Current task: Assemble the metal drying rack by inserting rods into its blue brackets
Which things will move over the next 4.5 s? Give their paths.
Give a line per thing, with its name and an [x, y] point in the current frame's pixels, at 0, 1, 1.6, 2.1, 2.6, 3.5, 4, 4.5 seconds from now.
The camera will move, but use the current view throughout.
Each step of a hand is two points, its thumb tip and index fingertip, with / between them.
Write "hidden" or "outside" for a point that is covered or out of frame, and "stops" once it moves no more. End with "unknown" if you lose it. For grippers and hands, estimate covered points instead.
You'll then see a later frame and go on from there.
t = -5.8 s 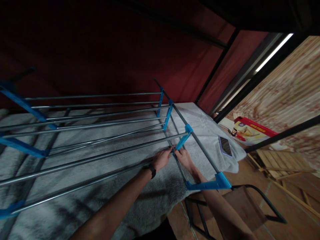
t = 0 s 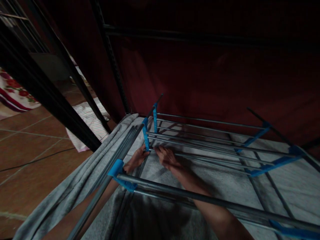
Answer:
left hand: [153, 152]/[153, 145] [151, 146]/[149, 148] [153, 145]/[151, 148] unknown
right hand: [160, 154]/[153, 149] [160, 149]/[152, 143] [158, 149]/[153, 145] [159, 150]/[153, 145] [159, 141]/[152, 133] [155, 136]/[148, 130] [155, 137]/[149, 134] [156, 136]/[151, 133]

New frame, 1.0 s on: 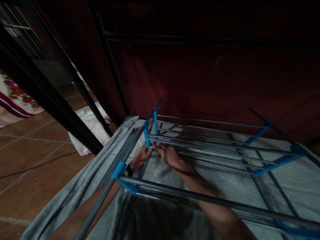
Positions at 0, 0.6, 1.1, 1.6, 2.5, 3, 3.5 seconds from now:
right hand: [161, 151]/[153, 145] [159, 150]/[154, 147] [160, 151]/[154, 146] [161, 142]/[153, 135] [156, 137]/[149, 132] [156, 138]/[150, 136] [157, 137]/[152, 135]

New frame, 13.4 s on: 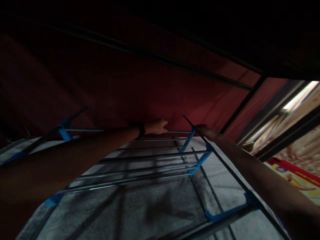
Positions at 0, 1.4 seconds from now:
metal drying rack with blue brackets: [135, 173] [142, 167]
left hand: [166, 130]/[167, 126] [178, 133]/[180, 135]

